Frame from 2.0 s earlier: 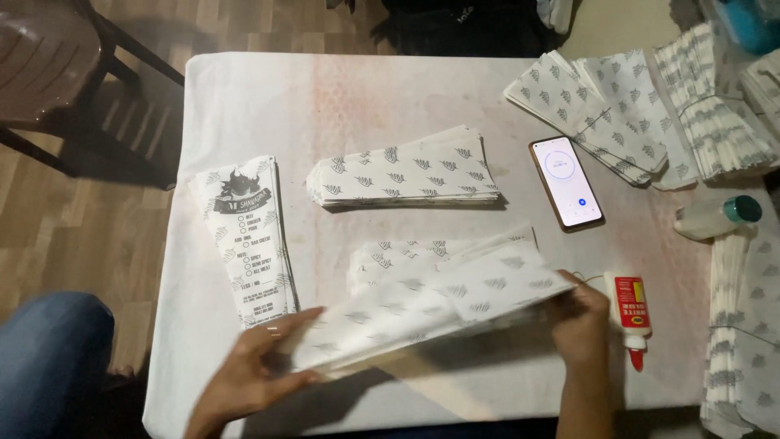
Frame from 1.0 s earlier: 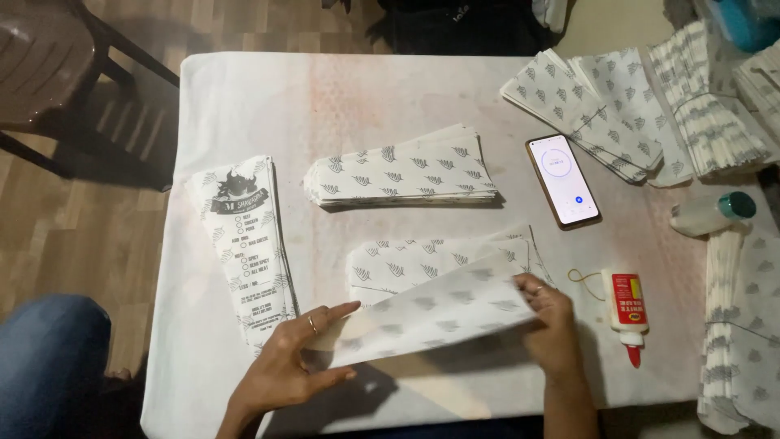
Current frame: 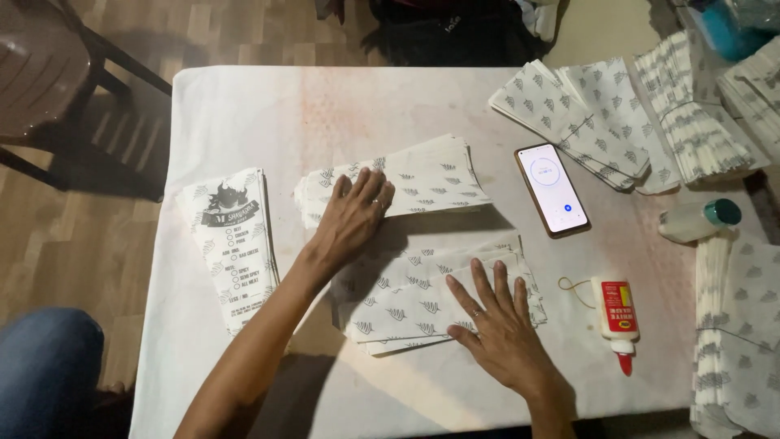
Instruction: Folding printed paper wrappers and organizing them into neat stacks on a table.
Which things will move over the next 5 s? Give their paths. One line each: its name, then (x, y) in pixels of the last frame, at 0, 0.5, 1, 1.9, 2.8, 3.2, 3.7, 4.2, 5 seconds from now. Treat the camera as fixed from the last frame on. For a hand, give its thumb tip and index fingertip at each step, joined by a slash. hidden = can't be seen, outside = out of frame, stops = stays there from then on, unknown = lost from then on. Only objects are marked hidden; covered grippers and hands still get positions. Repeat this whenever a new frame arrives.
printed paper wrapper: (402, 179) (447, 286) (439, 299) (434, 305) (388, 322) (420, 326) (281, 301) (450, 307) (424, 296)
left hand: (377, 204)/(386, 187) (395, 305)/(427, 252) (398, 352)/(398, 259) (390, 355)/(391, 285) (326, 373)/(325, 310) (355, 389)/(352, 316) (236, 377)/(220, 311) (374, 328)/(385, 269) (374, 208)/(381, 180)
right hand: (449, 328)/(450, 277) (511, 288)/(513, 267) (528, 281)/(511, 265) (517, 305)/(516, 280) (512, 292)/(501, 291) (520, 311)/(510, 289) (537, 281)/(531, 276) (540, 285)/(534, 281) (454, 320)/(449, 277)

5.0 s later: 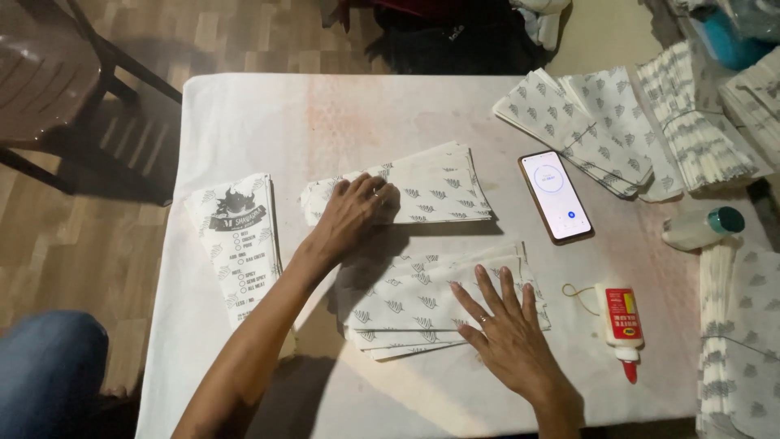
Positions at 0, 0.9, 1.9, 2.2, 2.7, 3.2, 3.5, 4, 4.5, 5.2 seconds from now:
printed paper wrapper: (408, 187) (404, 190) (442, 298) (449, 293) (442, 304) (434, 309) (423, 313) (380, 334) (411, 323) (270, 299)
left hand: (380, 213)/(388, 186) (376, 204)/(393, 194) (407, 335)/(405, 289) (404, 349)/(404, 300) (385, 348)/(403, 316) (381, 347)/(386, 323) (365, 362)/(366, 333) (331, 392)/(333, 352) (331, 366)/(340, 312) (212, 379)/(189, 324)
right hand: (460, 328)/(454, 284) (505, 287)/(486, 273) (526, 293)/(526, 262) (549, 285)/(520, 270) (505, 308)/(514, 289) (509, 320)/(509, 286) (499, 306)/(499, 292) (476, 301)/(473, 276) (479, 306)/(484, 294) (547, 284)/(557, 278)

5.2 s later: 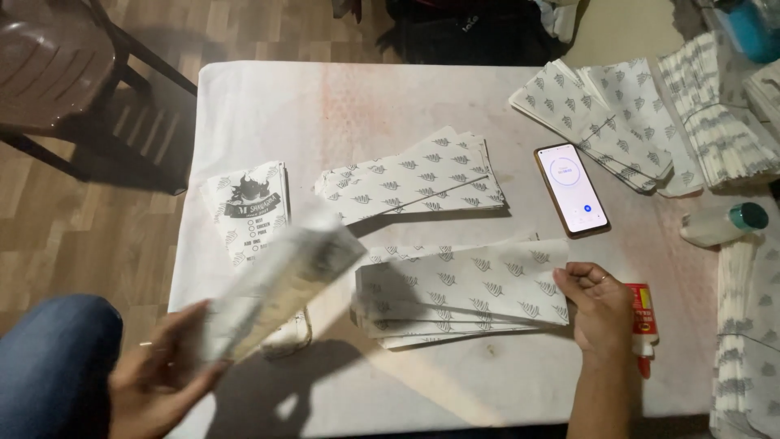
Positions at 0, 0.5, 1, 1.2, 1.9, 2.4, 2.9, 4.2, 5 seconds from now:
printed paper wrapper: (280, 287) (421, 321) (325, 314) (259, 301) (460, 296) (446, 292) (446, 292) hidden hidden
printed paper wrapper: (469, 284) (415, 269) hidden hidden hidden hidden hidden hidden hidden
printed paper wrapper: hidden hidden (483, 283) (448, 280) hidden hidden hidden hidden hidden
printed paper wrapper: (402, 179) (402, 179) (402, 179) (402, 179) (402, 179) (411, 178) (438, 197) (264, 299) (434, 326)
printed paper wrapper: hidden hidden hidden hidden hidden hidden hidden (456, 282) (439, 270)
left hand: (224, 364)/(201, 309) (348, 373)/(354, 314) (280, 376)/(263, 315) (212, 375)/(189, 311) (370, 255)/(356, 235) (378, 194)/(378, 174) (405, 245)/(390, 193) (216, 358)/(193, 297) (398, 379)/(397, 309)
right hand: (557, 276)/(567, 270) (515, 301)/(500, 273) (555, 287)/(557, 269) (548, 282)/(543, 269) (524, 299)/(529, 281) (556, 281)/(567, 265) (542, 276)/(544, 262) (540, 285)/(540, 273) (508, 312)/(502, 294)

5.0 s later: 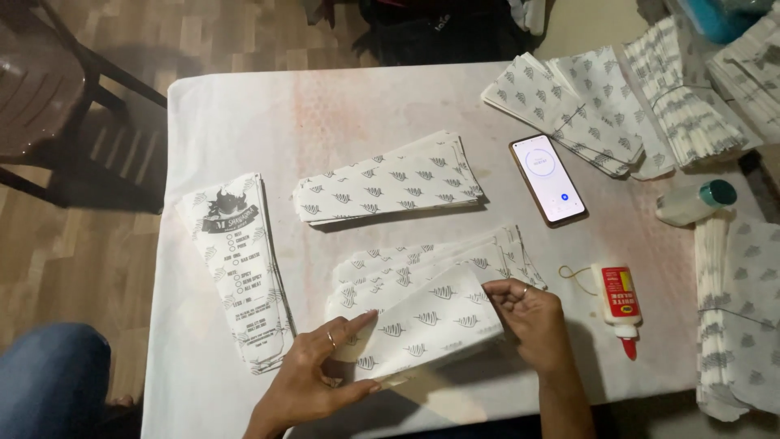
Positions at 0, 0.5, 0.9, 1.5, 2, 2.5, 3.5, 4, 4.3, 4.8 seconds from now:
printed paper wrapper: (414, 327) (249, 318) (406, 327) (428, 290) (428, 290) hidden hidden hidden hidden hidden
printed paper wrapper: hidden (443, 275) (429, 266) hidden hidden hidden hidden hidden hidden hidden
printed paper wrapper: (388, 183) (388, 183) (388, 183) (388, 183) (389, 178) (442, 271) (268, 314) (407, 319) (398, 325) (282, 321)
printed paper wrapper: hidden hidden hidden hidden hidden hidden (456, 283) (424, 264) hidden hidden
printed paper wrapper: hidden hidden hidden hidden hidden hidden hidden hidden (483, 291) (444, 280)
left hand: (379, 382)/(375, 312) (216, 382)/(186, 324) (364, 370)/(363, 305) (393, 222)/(372, 173) (349, 188)/(353, 177) (393, 322)/(405, 263) (231, 367)/(209, 311) (371, 378)/(366, 308) (362, 382)/(354, 311) (243, 389)/(221, 328)
right hand: (490, 307)/(483, 289) (537, 274)/(537, 261) (479, 318)/(478, 291) (548, 275)/(545, 265) (534, 274)/(531, 262) (504, 277)/(518, 239) (547, 270)/(541, 265) (489, 310)/(487, 295) (535, 326)/(501, 286) (543, 267)/(543, 266)

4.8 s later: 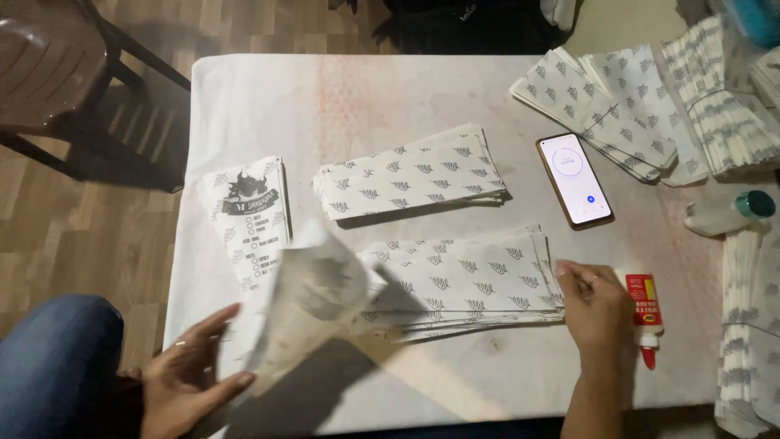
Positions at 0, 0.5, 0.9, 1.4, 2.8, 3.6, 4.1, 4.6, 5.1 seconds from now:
printed paper wrapper: (292, 311) (463, 291) (447, 283) (447, 283) hidden hidden hidden hidden hidden
printed paper wrapper: (411, 176) (411, 176) (411, 176) (420, 166) (461, 250) (276, 302) (404, 316) (431, 308) (264, 276)
printed paper wrapper: hidden hidden hidden hidden hidden (486, 263) (431, 258) (431, 258) hidden
left hand: (252, 377)/(233, 315) (384, 316)/(384, 257) (374, 191)/(386, 159) (370, 193)/(380, 167) (402, 294)/(416, 247) (221, 354)/(210, 298) (347, 360)/(351, 302) (375, 359)/(383, 297) (204, 354)/(185, 288)
right hand: (561, 271)/(560, 270) (544, 293)/(543, 274) (553, 278)/(569, 254) (557, 274)/(569, 257) (526, 269)/(540, 241) (575, 277)/(585, 260) (516, 289)/(513, 268) (519, 304)/(516, 283) (579, 284)/(586, 267)

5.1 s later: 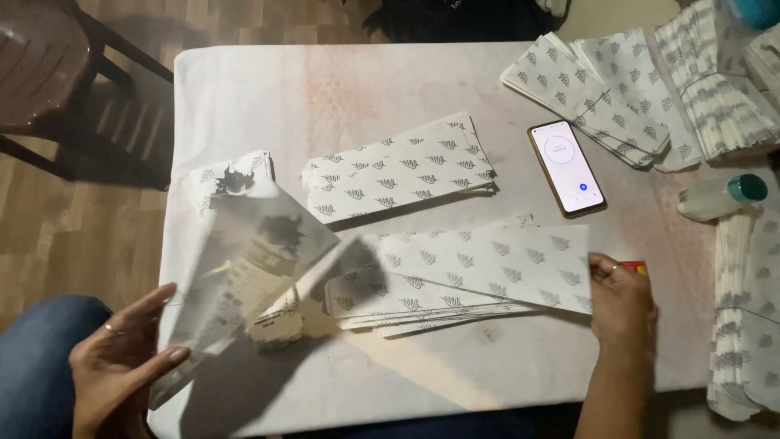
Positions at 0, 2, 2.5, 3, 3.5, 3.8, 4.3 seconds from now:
printed paper wrapper: (250, 274) (442, 286) (442, 286) (442, 286) (442, 286) (442, 286) hidden
printed paper wrapper: (399, 171) (399, 171) (399, 171) (399, 171) (399, 171) (403, 170) (450, 255)
right hand: (572, 274)/(579, 257) (544, 267)/(553, 257) (531, 264)/(542, 256) (521, 275)/(536, 252) (483, 297)/(497, 254) (503, 278)/(522, 243) (547, 247)/(524, 242)

